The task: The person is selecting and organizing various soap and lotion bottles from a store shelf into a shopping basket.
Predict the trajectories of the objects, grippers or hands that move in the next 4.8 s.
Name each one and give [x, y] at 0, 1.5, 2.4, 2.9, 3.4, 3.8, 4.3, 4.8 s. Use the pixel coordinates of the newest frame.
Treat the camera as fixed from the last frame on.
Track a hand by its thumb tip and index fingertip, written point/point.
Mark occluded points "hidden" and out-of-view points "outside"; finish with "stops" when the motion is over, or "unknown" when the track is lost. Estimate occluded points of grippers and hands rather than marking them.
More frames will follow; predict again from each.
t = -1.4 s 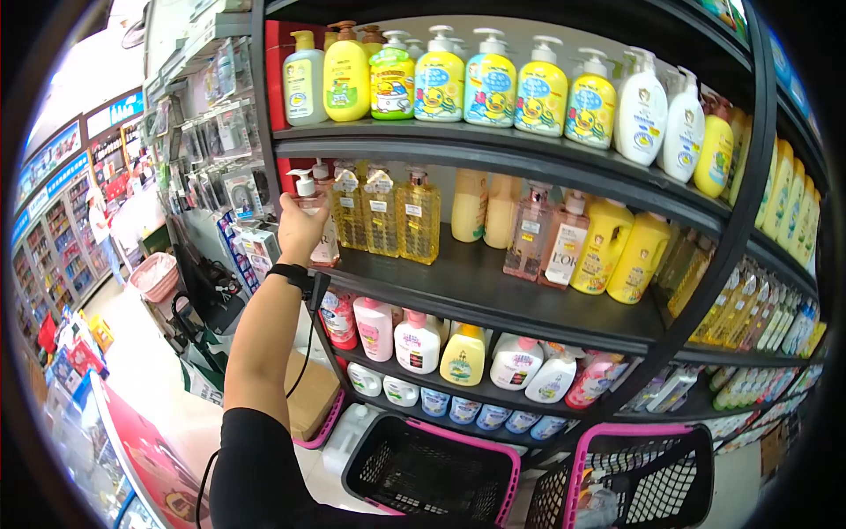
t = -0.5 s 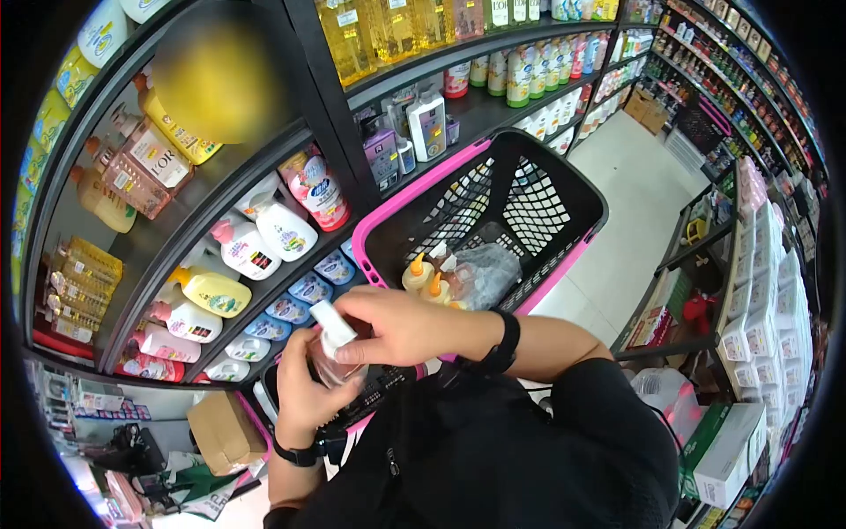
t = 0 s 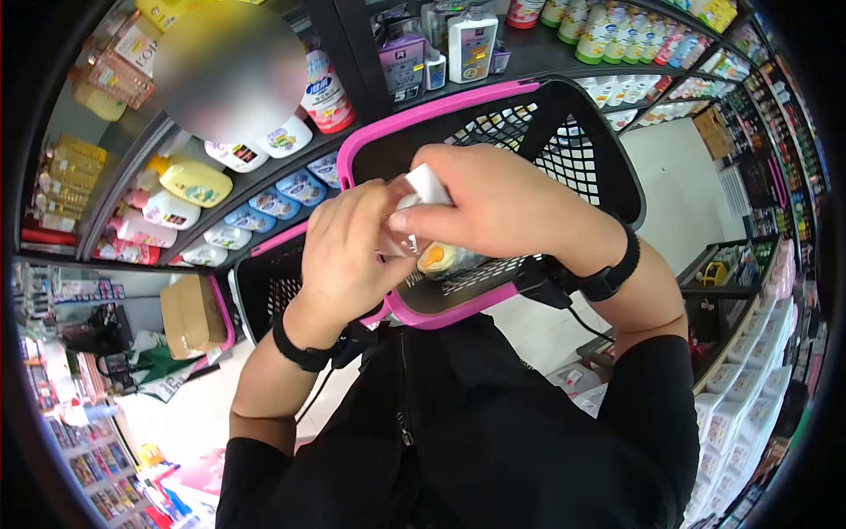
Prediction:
clear pink square bottle with white pump: [407, 222] [456, 237] [456, 231] [456, 229] [455, 237] stops
left hand: [403, 249]/[393, 191] [389, 441]/[389, 441] [373, 412]/[373, 420] [363, 401]/[360, 404] [354, 390]/[354, 400] [292, 307]/[289, 305] [306, 105]/[279, 82] [326, 79]/[290, 62]
right hand: [405, 224]/[433, 195] [468, 240]/[458, 231] [460, 240]/[453, 230] [463, 237]/[447, 219] [472, 230]/[468, 215] [438, 292]/[442, 272] [437, 293]/[445, 291] [437, 297]/[445, 296]

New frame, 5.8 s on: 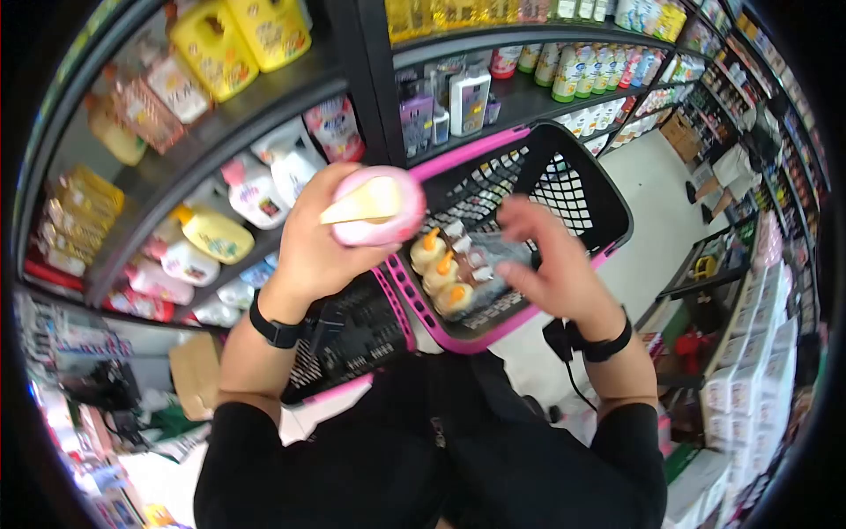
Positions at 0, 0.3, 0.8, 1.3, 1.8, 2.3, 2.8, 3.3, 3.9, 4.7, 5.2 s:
pink and red bottle with cream pump: [375, 209] [477, 252] [510, 264] [498, 286] [494, 288] [485, 292] stops
white bottle with white pump: [297, 176] [297, 176] [297, 176] [297, 176] [297, 176] [297, 176] [297, 176] [297, 176] [297, 176] [310, 178] [312, 192]
left hand: [393, 242]/[364, 176] [482, 286]/[468, 219] [517, 290]/[507, 240] [444, 297]/[435, 276] [439, 297]/[435, 284] [438, 296]/[435, 284] [439, 297]/[436, 284] [439, 297]/[437, 286] [353, 243]/[350, 240] [310, 180]/[285, 164] [312, 187]/[291, 171]
right hand: [497, 275]/[501, 215] [482, 279]/[471, 237] [516, 271]/[530, 247] [511, 286]/[513, 264] [507, 290]/[503, 272] [496, 291]/[485, 277] [494, 296]/[466, 275] [495, 302]/[468, 279] [488, 304]/[485, 285] [475, 343]/[483, 336] [479, 343]/[485, 331]

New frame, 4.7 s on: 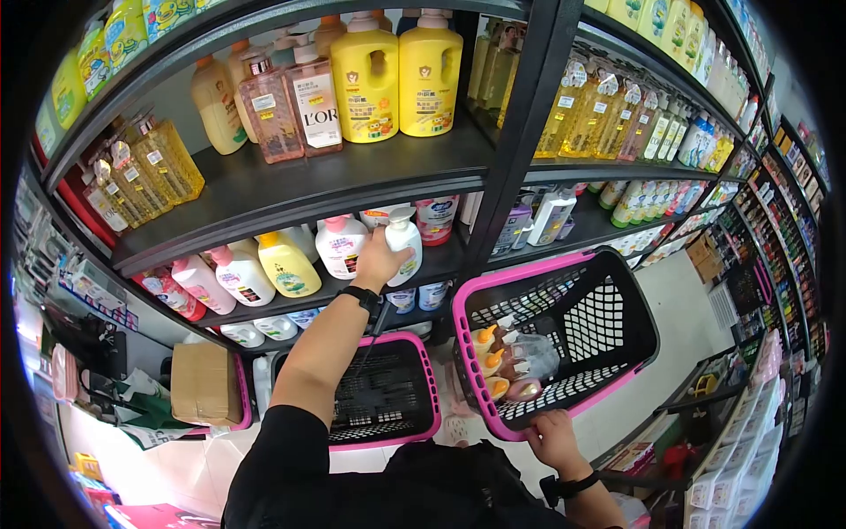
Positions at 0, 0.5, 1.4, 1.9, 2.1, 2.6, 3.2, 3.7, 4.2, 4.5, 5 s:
white bottle with white pump: [403, 249] [408, 266] [613, 359] [594, 351] [573, 337] [527, 331] stops
left hand: [410, 253]/[386, 228] [417, 264]/[397, 240] [623, 379]/[613, 347] [550, 400]/[544, 373] [523, 413]/[511, 394] [518, 413]/[511, 401] [518, 413]/[511, 402] [519, 415]/[512, 402] [411, 358]/[395, 351] [350, 279]/[325, 267] [354, 250]/[325, 221]
right hand: [527, 432]/[535, 428] [528, 433]/[535, 423] [637, 364]/[637, 343] [608, 339]/[605, 326] [578, 331]/[575, 319] [532, 329]/[532, 319] [529, 329]/[526, 319] [531, 329]/[525, 315] [562, 340]/[555, 325] [568, 394]/[563, 377] [575, 394]/[574, 393]

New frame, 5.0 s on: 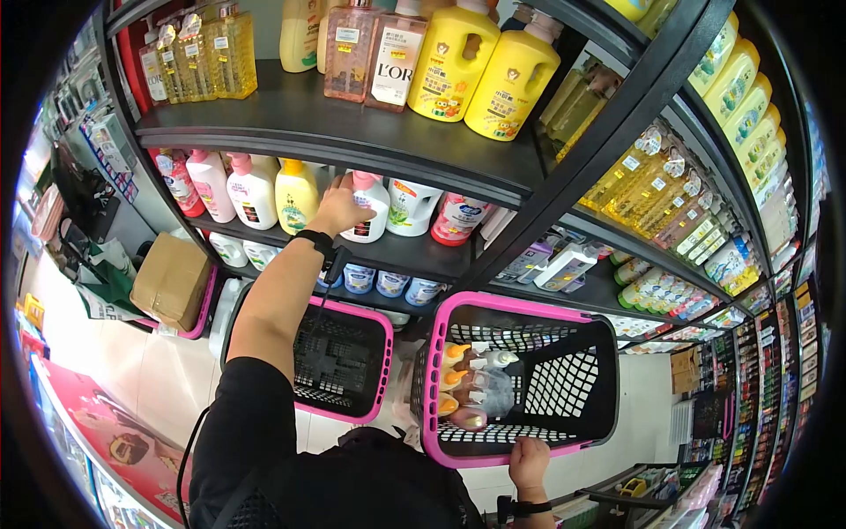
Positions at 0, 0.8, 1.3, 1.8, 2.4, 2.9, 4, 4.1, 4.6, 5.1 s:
white bottle with pink pump: [366, 209] [368, 216] [364, 279] [446, 410] [532, 431] [539, 396] [494, 378] stops
left hand: [370, 215]/[354, 175] [372, 227]/[355, 189] [348, 269]/[347, 248] [450, 433]/[457, 374] [538, 465]/[550, 417] [465, 414]/[453, 385] [457, 416]/[436, 390] [457, 417]/[436, 391] [433, 405]/[405, 372] [291, 219]/[269, 187]
right hand: [518, 444]/[517, 443] [518, 444]/[518, 444] [518, 442]/[519, 444] [540, 416]/[547, 395] [567, 449]/[575, 423] [560, 402]/[569, 387] [503, 385]/[508, 372] [501, 386]/[506, 373] [510, 379]/[513, 365] [438, 445]/[445, 425]

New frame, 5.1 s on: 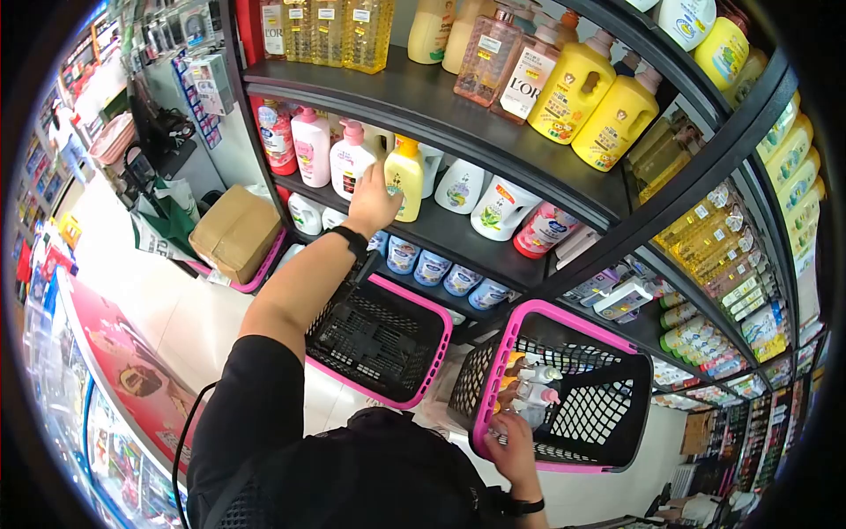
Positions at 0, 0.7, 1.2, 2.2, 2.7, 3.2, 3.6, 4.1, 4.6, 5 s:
pale yellow bottle with yellow pump: [403, 181] [410, 185] [409, 201] [590, 427] [600, 441] [565, 426] [537, 421] [529, 417] stops
left hand: [397, 197]/[381, 163] [418, 188]/[399, 151] [417, 195]/[411, 174] [594, 458]/[610, 412] [600, 460]/[608, 428] [500, 439]/[507, 422] stops
right hand: [488, 437]/[499, 418] [477, 430]/[497, 414] [482, 430]/[507, 413] [626, 452]/[650, 406] [615, 451]/[631, 438] [578, 430]/[591, 418] [552, 425]/[559, 413] [540, 419]/[543, 409] stops

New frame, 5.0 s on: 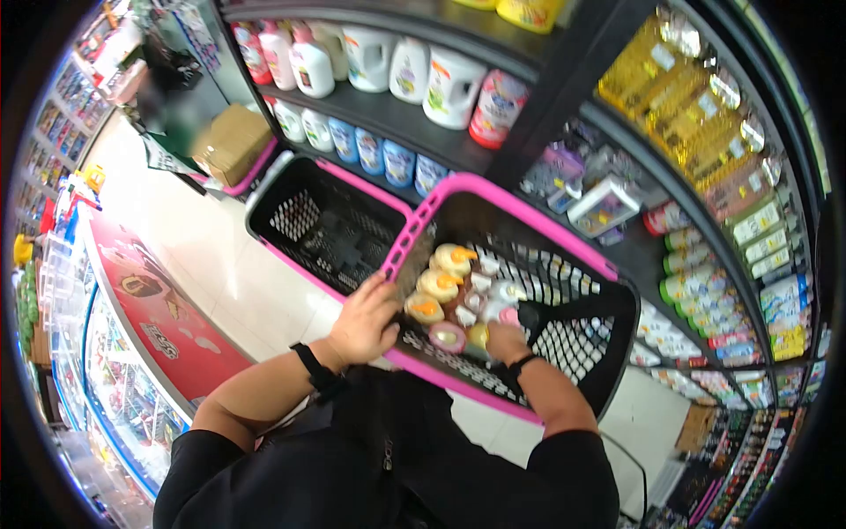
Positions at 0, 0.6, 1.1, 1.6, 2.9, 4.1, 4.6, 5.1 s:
white bottle with pink pump: [311, 66] [311, 66] [311, 66] [319, 64] [331, 77] [327, 217] [370, 248] [425, 336]
left hand: [392, 327]/[399, 306] [364, 307]/[367, 273] [287, 153]/[287, 140] [299, 63]/[288, 43] [316, 73]/[311, 51] [284, 170]/[309, 171] [325, 194]/[360, 195] [413, 363]/[468, 311]
right hand: [491, 339]/[493, 332] [493, 341]/[500, 321] [400, 332]/[412, 324] [382, 332]/[387, 332] [388, 330]/[389, 335] [341, 272]/[365, 247] [323, 251]/[371, 220] [504, 315]/[514, 281]

